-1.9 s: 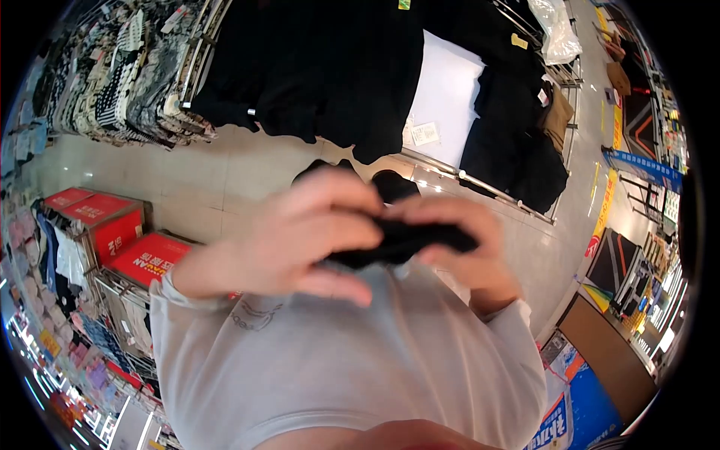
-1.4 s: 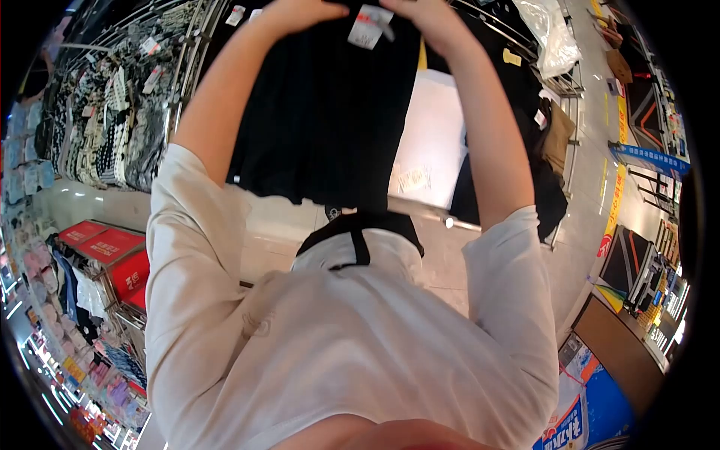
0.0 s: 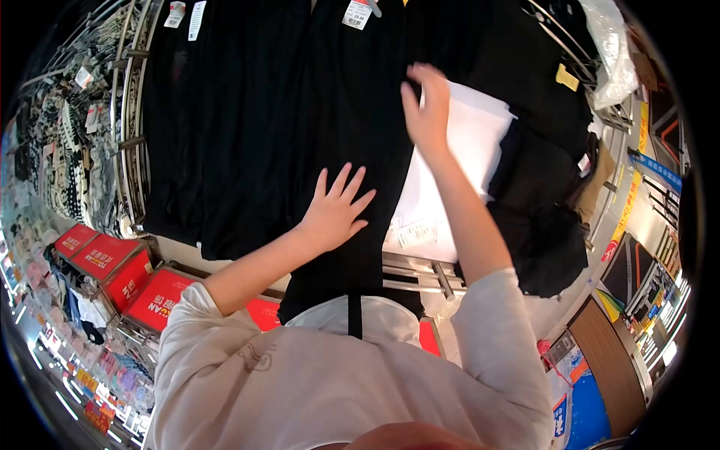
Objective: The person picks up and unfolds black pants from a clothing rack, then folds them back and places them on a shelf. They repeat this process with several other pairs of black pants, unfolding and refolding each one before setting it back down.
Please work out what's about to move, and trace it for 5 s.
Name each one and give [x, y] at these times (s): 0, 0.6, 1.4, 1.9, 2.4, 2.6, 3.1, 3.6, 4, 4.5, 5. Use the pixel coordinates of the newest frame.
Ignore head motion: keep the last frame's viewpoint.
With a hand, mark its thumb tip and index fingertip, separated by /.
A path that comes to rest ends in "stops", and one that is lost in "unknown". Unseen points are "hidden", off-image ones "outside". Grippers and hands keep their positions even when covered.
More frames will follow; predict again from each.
stack of black pants: [495, 47] [495, 47] [495, 47] [495, 47] [495, 47] [504, 58] [505, 58] [637, 205] [562, 184] [569, 180] [569, 180]
left hand: [364, 221]/[372, 190] [333, 304]/[339, 284] unknown
right hand: [404, 85]/[411, 71] outside outside [605, 419]/[609, 412] [513, 104]/[484, 103] [510, 62]/[488, 53] [549, 77]/[538, 61] [665, 281]/[680, 268] [592, 214]/[585, 207] [597, 230]/[617, 233] [584, 223]/[594, 217]

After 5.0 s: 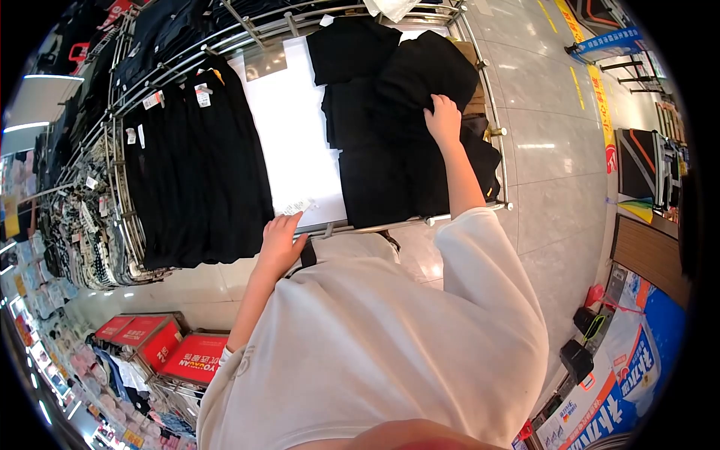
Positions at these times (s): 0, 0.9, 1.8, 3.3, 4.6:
black pants with yellow tag: hidden [445, 70] [287, 255] [232, 390] [223, 393]
left hand: [304, 236]/[300, 214] [310, 237]/[307, 214] [259, 195]/[276, 176] [243, 401]/[229, 386] [214, 421]/[206, 410]
right hand: [425, 107]/[434, 94] [479, 54]/[472, 45] [311, 319]/[297, 319] [221, 389]/[216, 382] [258, 364]/[247, 349]

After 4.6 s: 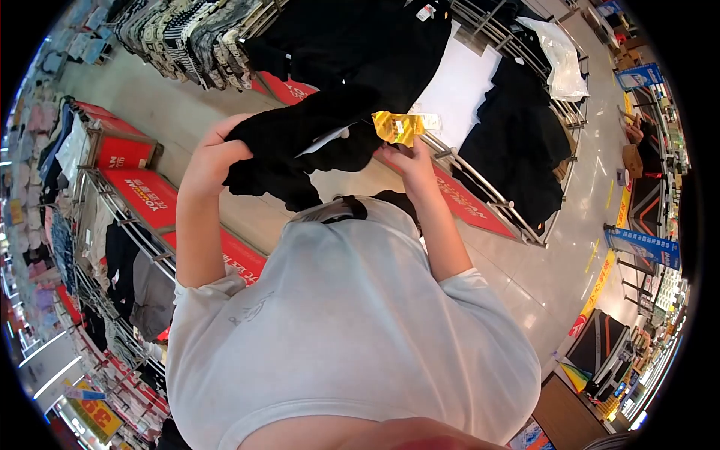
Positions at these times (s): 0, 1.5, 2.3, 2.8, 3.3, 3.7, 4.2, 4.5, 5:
black pants with yellow tag: [309, 135] [414, 133] [421, 144] [431, 125] [474, 241] [424, 155] [420, 144] [419, 145] [469, 154]
left hand: [246, 152]/[269, 122] [334, 120]/[367, 81] [288, 66]/[300, 41] [286, 37]/[295, 10] [533, 82]/[535, 98] [458, 78]/[475, 66] [444, 87]/[458, 95] [443, 100]/[450, 109] [452, 181]/[494, 141]
right hand: [387, 150]/[390, 129] [466, 113]/[468, 94] [516, 77]/[517, 67] [540, 90]/[541, 72] [537, 161]/[550, 146] [462, 116]/[463, 54] [480, 105]/[443, 67] [465, 118]/[442, 98] [518, 119]/[494, 96]

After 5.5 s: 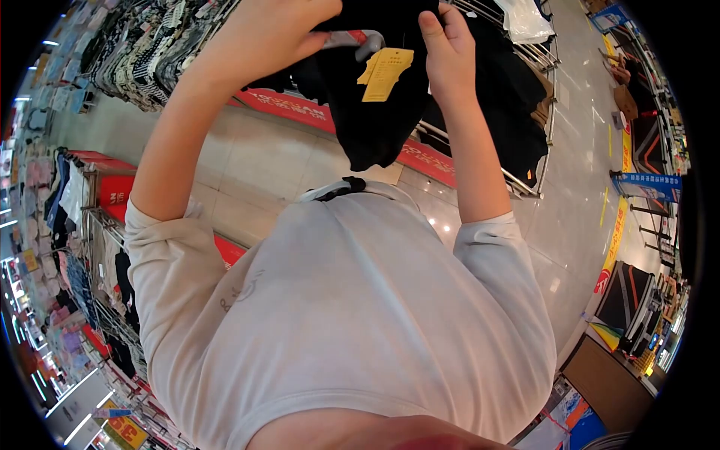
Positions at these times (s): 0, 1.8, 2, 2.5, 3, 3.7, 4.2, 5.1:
black pants with yellow tag: [371, 90] [412, 37] [407, 62] [398, 73] [397, 67] [397, 58] stops
black pants with embroidered logo: hidden hidden hidden hidden hidden hidden [518, 83] [499, 81]
left hand: [326, 40]/[325, 24] outside [417, 4]/[415, 6] outside unknown
right hand: [417, 16]/[413, 11] outside [433, 9]/[438, 11] [431, 5]/[440, 4] unknown

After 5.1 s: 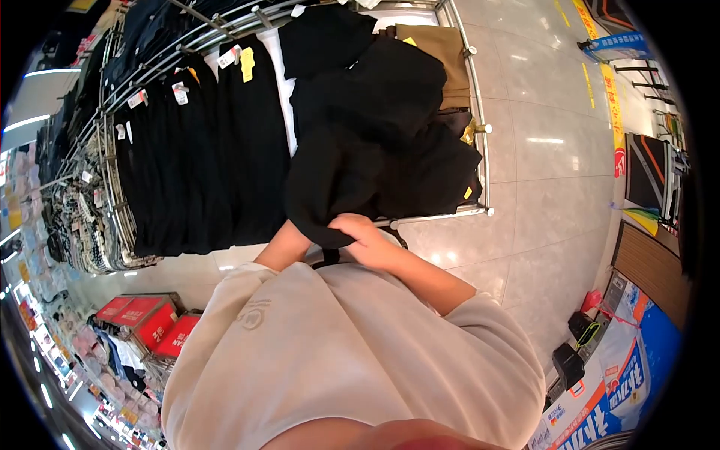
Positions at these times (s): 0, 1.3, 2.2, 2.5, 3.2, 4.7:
black pants with embroidered logo: [335, 180] [237, 391] [251, 423] [251, 432] [230, 391] [226, 405]
left hand: [324, 156]/[337, 148] [254, 388]/[241, 385] [250, 402]/[236, 383] [247, 408]/[235, 399] [214, 397]/[212, 392] [221, 408]/[204, 416]
right hand: [337, 237]/[329, 231] [240, 404]/[211, 393] [237, 445]/[234, 437] outside/[235, 441] [217, 387]/[217, 380] [214, 407]/[203, 402]

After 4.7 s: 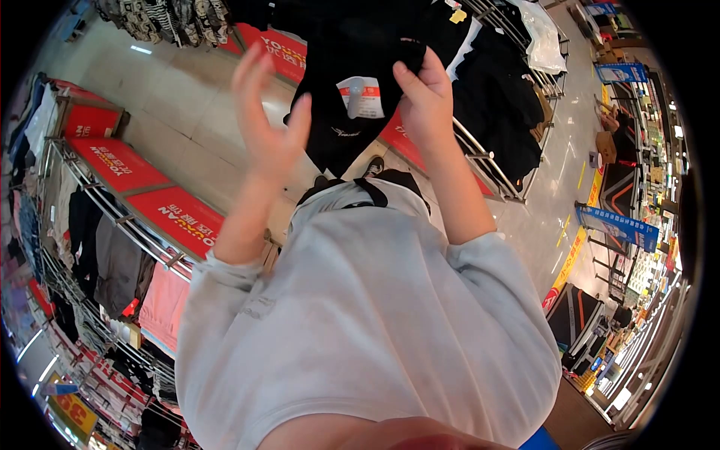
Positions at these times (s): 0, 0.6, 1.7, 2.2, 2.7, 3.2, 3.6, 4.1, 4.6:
black pants with embroidered logo: [349, 101] [385, 99] [499, 25] [455, 24] [433, 39] [435, 45] stops
left hand: [315, 101]/[289, 63] [381, 54]/[374, 27] outside outside outside [449, 27]/[456, 24] [418, 74]/[429, 65] [443, 88]/[450, 79] [482, 103]/[485, 95]
right hand: [395, 62]/[395, 39] [447, 57]/[448, 39] outside [489, 10]/[490, 9] [470, 10]/[470, 12] [472, 14]/[482, 13] [460, 58]/[466, 55] [511, 111]/[515, 109] [511, 90]/[522, 83]

